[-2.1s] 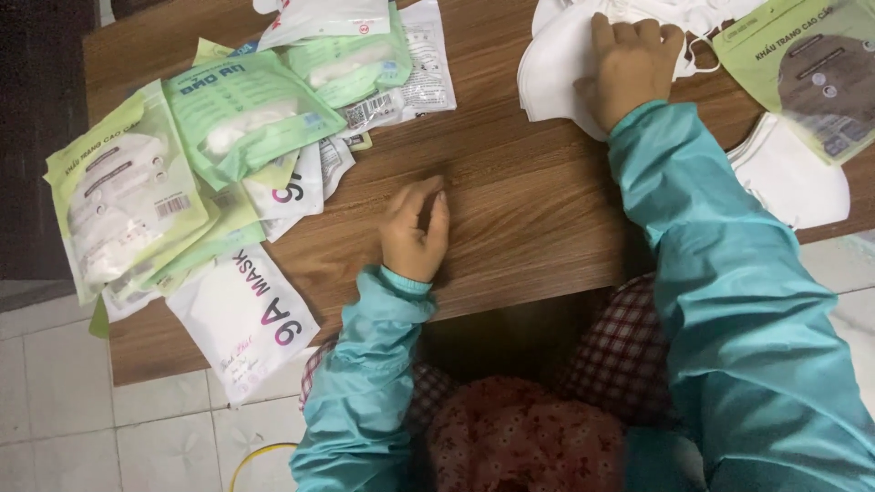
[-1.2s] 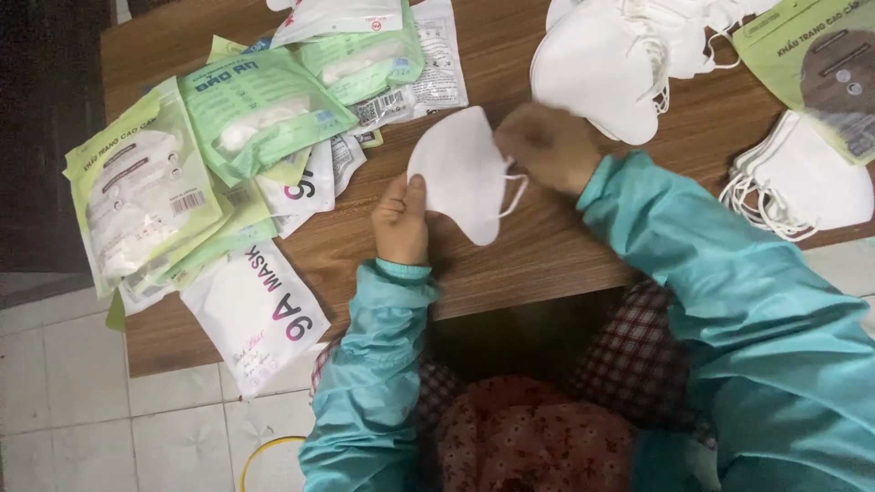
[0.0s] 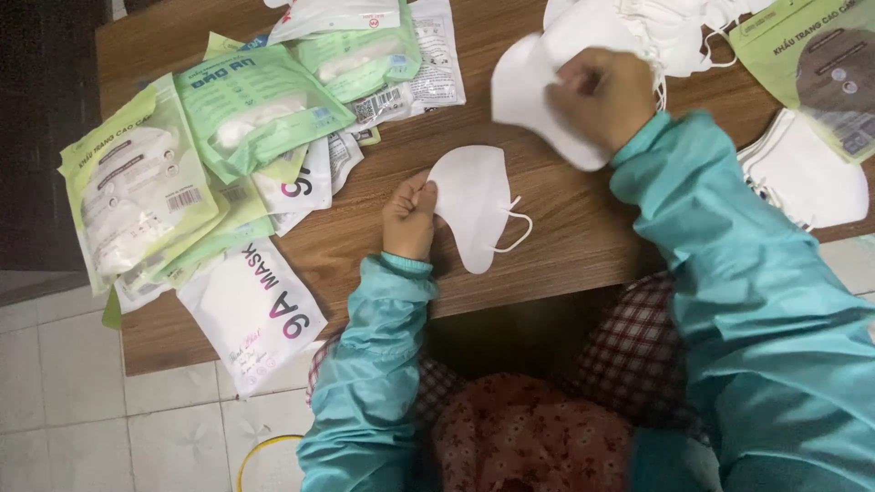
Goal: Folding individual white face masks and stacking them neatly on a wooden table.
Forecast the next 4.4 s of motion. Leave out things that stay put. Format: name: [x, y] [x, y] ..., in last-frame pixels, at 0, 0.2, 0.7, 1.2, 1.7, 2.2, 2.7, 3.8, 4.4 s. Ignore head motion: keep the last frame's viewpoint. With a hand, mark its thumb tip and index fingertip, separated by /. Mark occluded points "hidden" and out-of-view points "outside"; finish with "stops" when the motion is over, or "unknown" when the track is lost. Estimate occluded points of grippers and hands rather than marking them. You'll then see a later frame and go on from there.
white folded face mask: [472, 201] [478, 230] hidden hidden hidden hidden hidden hidden hidden
white folded face mask: [540, 96] [484, 165] [479, 202] [472, 175] [481, 198] [479, 199] [472, 192] hidden hidden
white folded face mask: hidden [587, 70] [587, 70] [587, 70] [587, 70] [587, 70] [572, 71] [460, 173] [469, 194]
left hand: [431, 185]/[435, 174] [431, 180]/[437, 167] [443, 186]/[448, 166] [420, 177]/[427, 168] [429, 180]/[435, 168] [439, 184]/[442, 170] [432, 182]/[435, 169] [409, 173]/[414, 162] [438, 180]/[443, 168]
right hand: [551, 88]/[559, 84] [499, 152]/[505, 142] [484, 161]/[482, 146] [507, 125]/[497, 118] [497, 146]/[489, 146] [499, 138]/[496, 138] [605, 83]/[626, 18] [486, 150]/[499, 151] [483, 167]/[481, 161]

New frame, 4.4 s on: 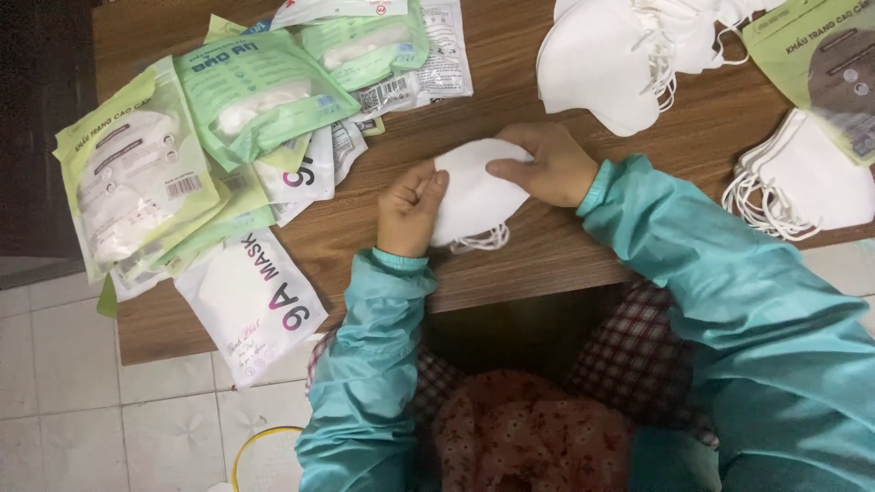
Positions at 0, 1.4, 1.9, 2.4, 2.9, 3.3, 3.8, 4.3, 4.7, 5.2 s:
white folded face mask: [476, 189] [481, 192] [456, 186] hidden hidden hidden hidden hidden hidden hidden
white folded face mask: [596, 63] [582, 64] [523, 102] [464, 156] [454, 168] [461, 171] stops
white folded face mask: hidden hidden hidden [593, 67] [593, 67] [573, 63] [577, 68] [567, 105] [558, 109] [558, 109]
left hand: [443, 174]/[448, 161] [443, 175]/[453, 172] [420, 167]/[429, 161] [411, 163]/[417, 152] [407, 166]/[410, 155] [413, 164]/[420, 158] stops
right hand: [489, 161]/[487, 156] [603, 80]/[629, 16] [559, 88]/[563, 70] [492, 146]/[500, 142] [476, 171]/[486, 166] [589, 79]/[606, 38] [615, 60]/[631, 31] [622, 77]/[633, 83] [583, 95]/[617, 46] [608, 62]/[610, 57]

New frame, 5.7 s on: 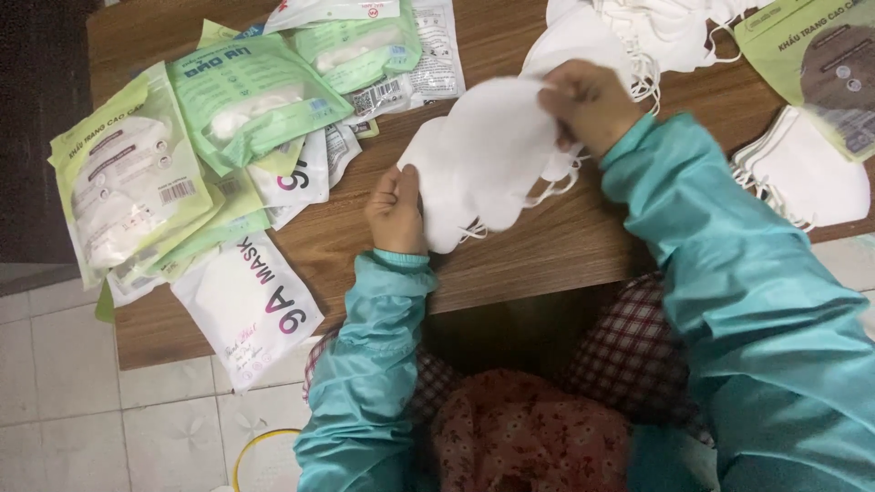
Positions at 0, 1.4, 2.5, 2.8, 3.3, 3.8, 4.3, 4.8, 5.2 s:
white folded face mask: [499, 148] [459, 182] [453, 188] [438, 233] hidden hidden hidden hidden hidden
white folded face mask: [561, 161] [561, 161] [543, 108] [487, 154] [460, 189] stops
white folded face mask: hidden hidden hidden [576, 57] [576, 57] [560, 81] [547, 169] stops
left hand: [408, 168]/[416, 160] [419, 176]/[389, 141] [424, 173]/[425, 156] [419, 164]/[425, 156] [413, 166]/[426, 175] [416, 169]/[429, 176] [416, 168]/[429, 177] [414, 169]/[427, 174] [415, 170]/[424, 165]
right hand: [540, 90]/[539, 92] [494, 138]/[496, 137] [578, 71]/[587, 66] [526, 113]/[530, 105] [509, 127]/[519, 124] [561, 112]/[586, 83] [539, 143]/[559, 103] [543, 140]/[557, 107] [547, 130]/[558, 109]

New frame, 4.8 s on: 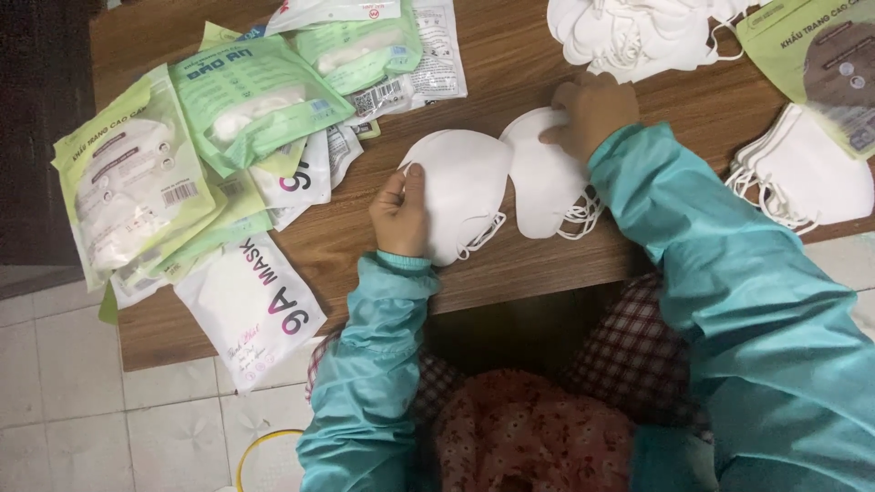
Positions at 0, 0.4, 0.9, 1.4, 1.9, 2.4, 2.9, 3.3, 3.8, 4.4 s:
white folded face mask: [547, 169] [544, 166] [546, 165] [552, 158] [502, 194] [483, 201] [468, 194] [471, 196] [471, 197] [455, 194]
white folded face mask: hidden hidden hidden hidden hidden [572, 117] [549, 155] [549, 158] [548, 160] [551, 137]
left hand: [416, 169]/[429, 173] [417, 169]/[426, 165] [417, 170]/[428, 167] [417, 170]/[426, 165] [435, 175]/[443, 172] [434, 170]/[453, 168] [427, 171]/[431, 199] [429, 172]/[439, 194] [431, 173]/[443, 185] [417, 171]/[425, 164]
right hand: [544, 139]/[558, 106] [549, 129]/[559, 108] [556, 129]/[560, 107] [565, 114]/[566, 102] [519, 159]/[509, 139] [488, 167]/[491, 150] [549, 135]/[559, 92] [552, 142]/[570, 97] [553, 140]/[570, 103] [566, 107]/[580, 77]

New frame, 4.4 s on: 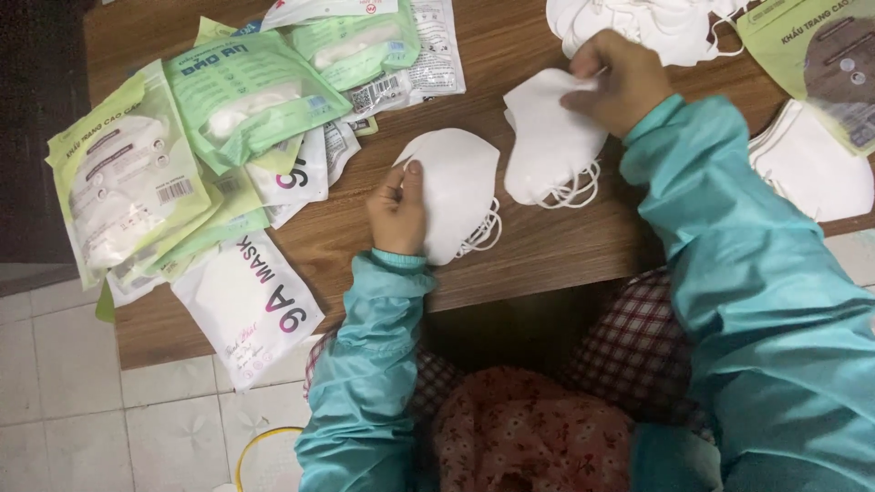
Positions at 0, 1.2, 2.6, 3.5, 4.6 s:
white folded face mask: [551, 133] [473, 196] [454, 187] [456, 189] [447, 190]
white folded face mask: hidden [563, 109] [545, 138] [546, 138] [538, 128]
right hand: [566, 102]/[580, 72] [479, 176]/[479, 159] [558, 129]/[571, 94] [558, 129]/[576, 98] [555, 79]/[553, 83]

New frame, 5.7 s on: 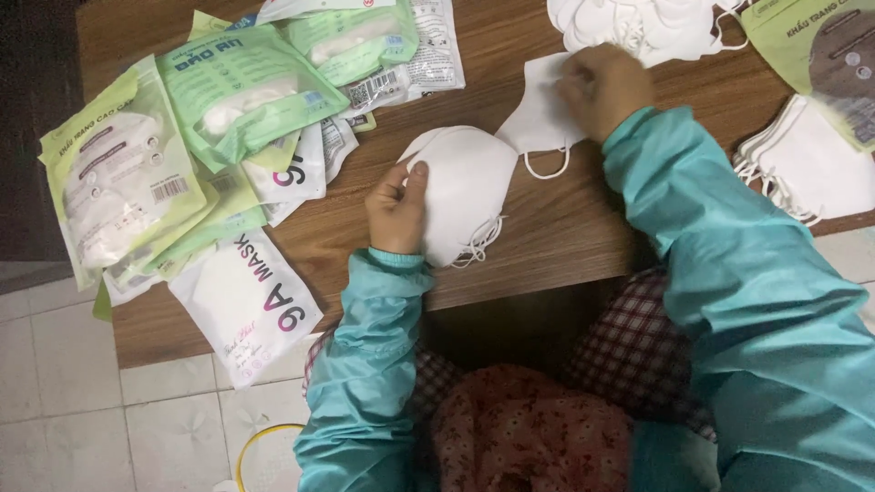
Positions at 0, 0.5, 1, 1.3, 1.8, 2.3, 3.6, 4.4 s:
white folded face mask: [462, 189] [463, 189] [442, 189] hidden hidden hidden hidden hidden
white folded face mask: [547, 107] [555, 107] [531, 145] [481, 189] [460, 179] [452, 164] [430, 170] [436, 173]
bunch of white face masks: hidden hidden hidden hidden hidden outside [557, 98] [531, 85]
white folded face mask: hidden hidden hidden hidden hidden hidden [560, 101] [573, 89]
left hand: [423, 168]/[429, 164] [422, 167]/[428, 174] [413, 165]/[417, 159] [433, 166]/[439, 160] [416, 161]/[419, 153] [407, 150]/[411, 142] [383, 153]/[384, 145] [393, 162]/[394, 153]
right hand: [564, 84]/[563, 74] [577, 109]/[588, 72] [551, 116]/[541, 105] [494, 152]/[495, 139] [614, 20]/outside outside [576, 104]/[607, 57] [602, 55]/[590, 35]

